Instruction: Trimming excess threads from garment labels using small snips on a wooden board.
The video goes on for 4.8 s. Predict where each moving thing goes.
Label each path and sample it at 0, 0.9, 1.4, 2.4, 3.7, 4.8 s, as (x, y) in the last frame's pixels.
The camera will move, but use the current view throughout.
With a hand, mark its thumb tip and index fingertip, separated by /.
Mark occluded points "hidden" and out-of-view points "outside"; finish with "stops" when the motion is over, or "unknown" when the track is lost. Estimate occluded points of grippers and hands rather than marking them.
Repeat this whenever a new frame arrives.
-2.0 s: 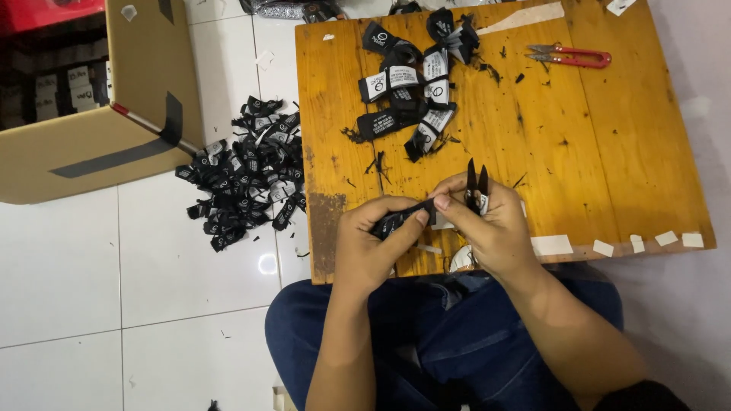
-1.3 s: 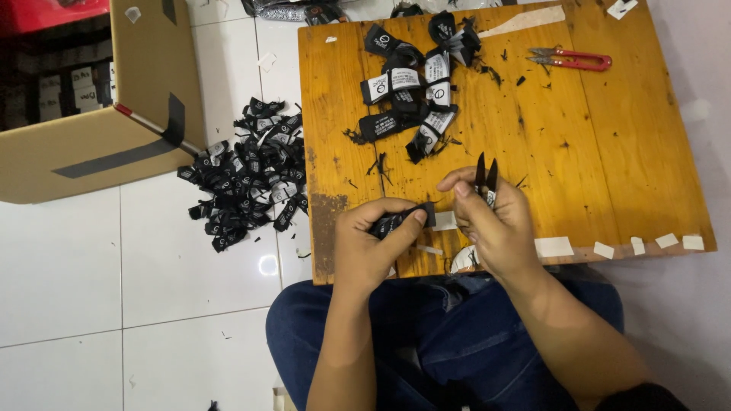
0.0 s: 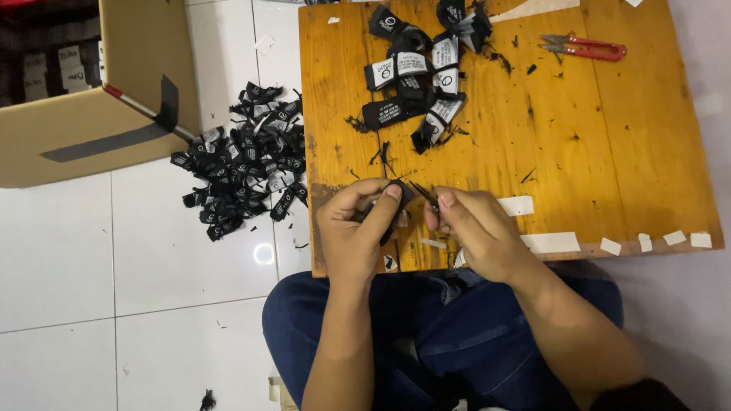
bundle of black garment labels: (386, 203) (393, 207) (393, 208) (397, 216) stops
left hand: (399, 190)/(398, 189) (403, 196)/(401, 199) (403, 198)/(403, 199) (411, 204)/(409, 204) stops
right hand: (444, 187)/(425, 232) (437, 187)/(440, 237) (436, 187)/(444, 240) (442, 185)/(445, 236) (437, 190)/(444, 240) (443, 181)/(448, 234)

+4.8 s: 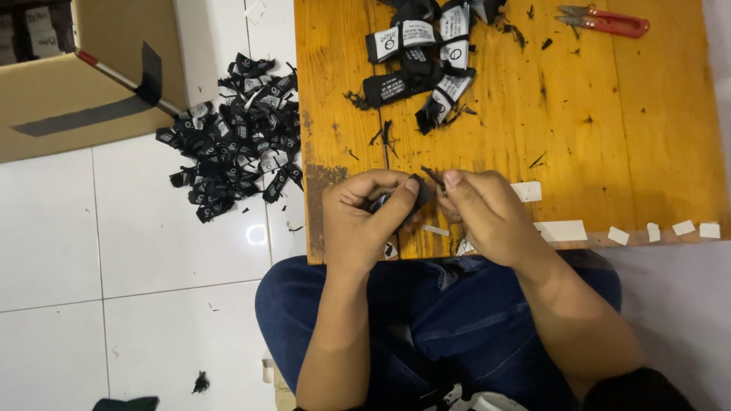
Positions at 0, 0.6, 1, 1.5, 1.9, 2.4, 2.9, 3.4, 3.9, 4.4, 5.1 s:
bundle of black garment labels: (402, 198) (406, 203) (406, 197) (407, 190) (409, 190) (408, 190) (409, 191) (427, 193) (424, 185) (427, 181) (423, 174)
black thread snips: (441, 184) (479, 175) (460, 184) (444, 192) (444, 192) (444, 192) (454, 172) (490, 165) (503, 156) (506, 167) (495, 167)
left hand: (417, 186)/(418, 184) (428, 191)/(436, 204) (419, 184)/(425, 188) (414, 179)/(417, 179) (414, 176)/(418, 180) (414, 176)/(418, 179) (414, 175)/(419, 180) (412, 201)/(434, 176) (442, 201)/(428, 169) (453, 203)/(443, 176) (421, 186)/(413, 176)
right hand: (451, 163)/(454, 220) (435, 181)/(433, 175) (472, 165)/(438, 195) (453, 167)/(440, 220) (452, 165)/(446, 221) (452, 165)/(446, 221) (473, 158)/(442, 199) (455, 164)/(447, 161) (477, 162)/(462, 161) (456, 169)/(457, 159) (445, 188)/(452, 181)

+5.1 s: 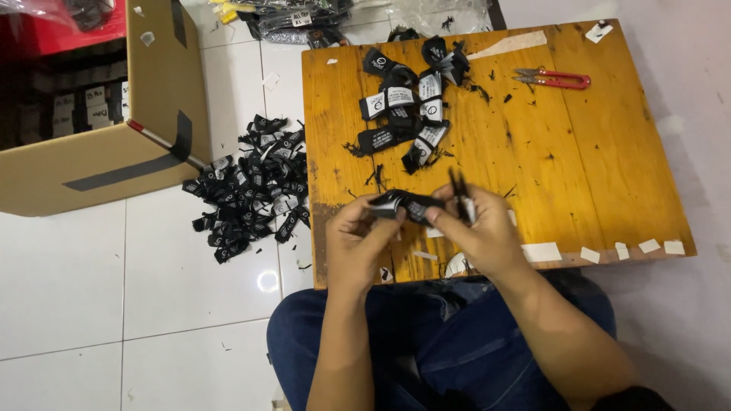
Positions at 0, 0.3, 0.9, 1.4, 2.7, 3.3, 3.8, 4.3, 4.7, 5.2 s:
bundle of black garment labels: (404, 205) (389, 219) (404, 225) (402, 225) (362, 224) (337, 231) stops
black thread snips: (463, 198) (449, 223) (467, 207) (470, 203) (431, 195) (381, 205) (371, 205) stops
left hand: (403, 216)/(396, 207) (392, 208)/(392, 205) (419, 220)/(405, 202) (418, 218)/(403, 211) (379, 214)/(377, 208) (340, 206)/(357, 209) (346, 206)/(362, 215) stops
right hand: (424, 217)/(429, 211) (406, 247)/(418, 239) (424, 209)/(429, 201) (421, 212)/(431, 203) (438, 171)/(422, 211) (381, 196)/(406, 231) (369, 198)/(398, 227) (363, 201)/(387, 231) (361, 200)/(387, 232) (364, 200)/(396, 227)

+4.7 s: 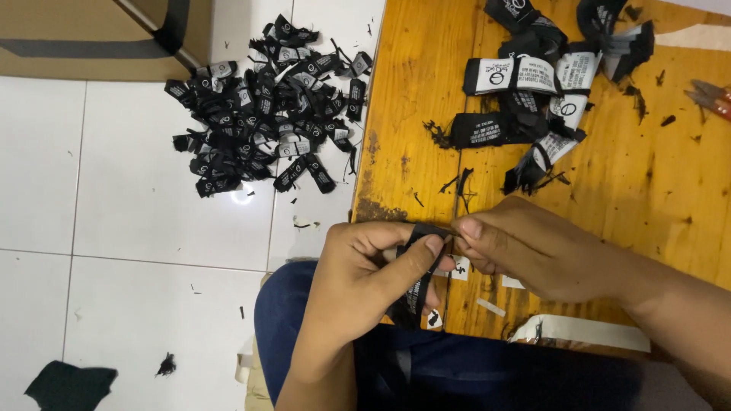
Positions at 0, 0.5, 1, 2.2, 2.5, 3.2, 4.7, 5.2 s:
bundle of black garment labels: (416, 274) (416, 275) (423, 275) (437, 254) (435, 254) (428, 247) (477, 190) (484, 186)
black thread snips: (458, 234) (460, 235) (465, 228) (503, 194) (510, 189) (498, 203) (552, 167) (557, 169)
left hand: (441, 241)/(457, 261) (446, 243)/(458, 263) (447, 247)/(465, 232) (444, 247)/(409, 153) (442, 246)/(406, 154) (438, 236)/(368, 139) (449, 256)/(427, 164) (455, 236)/(444, 222)
right hand: (466, 233)/(477, 278) (466, 230)/(492, 275) (476, 222)/(483, 273) (469, 219)/(455, 220) (477, 221)/(456, 211) (453, 239)/(454, 237) (488, 194)/(494, 199) (487, 194)/(494, 192)

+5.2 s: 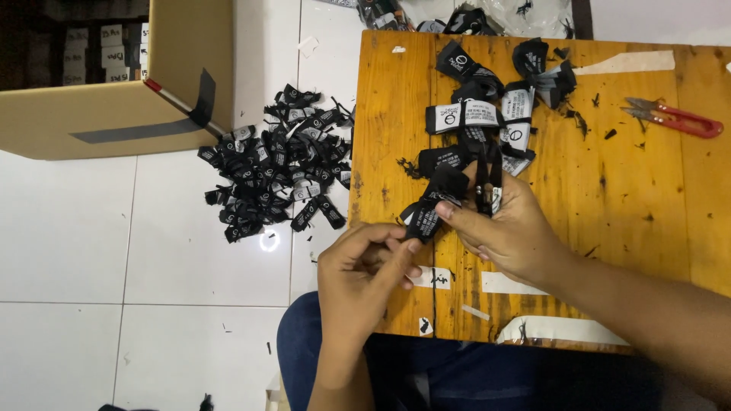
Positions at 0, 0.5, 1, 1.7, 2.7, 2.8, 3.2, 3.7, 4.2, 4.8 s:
bundle of black garment labels: (435, 204) (438, 196) (440, 229) (421, 234) (412, 237) (413, 238) (421, 239) (424, 242) (407, 231) (416, 234)
black thread snips: (489, 185) (488, 182) (463, 196) (475, 202) (482, 239) (483, 237) (487, 224) (487, 211) (448, 218) (446, 230)
left hand: (417, 246)/(408, 236) (397, 239)/(400, 242) (435, 261)/(416, 203) (421, 248)/(422, 233) (406, 246)/(415, 245) (405, 245)/(414, 245) (411, 245)/(423, 239) (408, 249)/(430, 240) (400, 238)/(410, 229) (408, 242)/(420, 230)
right hand: (440, 211)/(445, 209) (446, 199)/(447, 193) (440, 217)/(431, 231) (435, 249)/(428, 218) (430, 245)/(433, 243) (432, 247)/(439, 242) (451, 225)/(441, 225) (439, 227)/(435, 226) (455, 209)/(437, 244) (444, 215)/(450, 252)

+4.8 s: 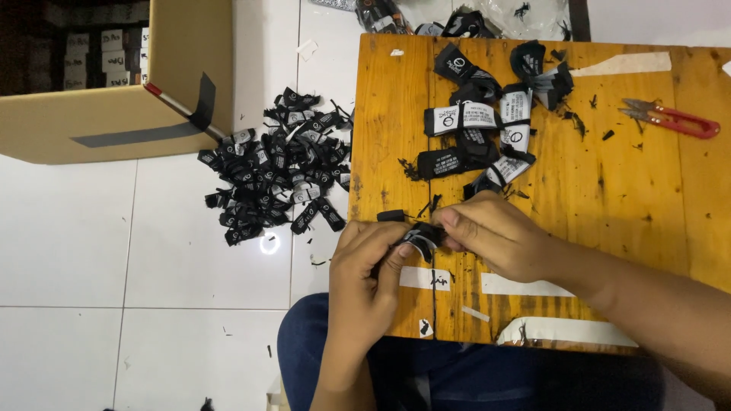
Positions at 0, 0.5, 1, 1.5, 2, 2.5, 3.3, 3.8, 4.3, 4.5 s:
bundle of black garment labels: (416, 236) (417, 237) (416, 237) (412, 234) (411, 233) (412, 233) (415, 237) (415, 232) (412, 247) (410, 251)
black thread snips: (445, 232) (446, 232) (442, 216) (437, 224) (437, 224) (442, 214) (462, 207) (463, 206) (469, 234) (468, 235)
left hand: (407, 244)/(419, 232) (409, 244)/(419, 234) (410, 244)/(420, 235) (407, 244)/(414, 231) (405, 242)/(412, 229) (406, 243)/(413, 230) (406, 241)/(410, 236) (416, 251)/(405, 236) (397, 240)/(400, 236) (398, 238)/(399, 240)
right hand: (443, 217)/(450, 254) (441, 217)/(460, 253) (449, 211)/(452, 246) (447, 213)/(446, 251) (441, 212)/(456, 253) (446, 203)/(463, 248) (431, 235)/(425, 227) (431, 226)/(424, 222) (426, 236)/(402, 212) (432, 240)/(413, 231)

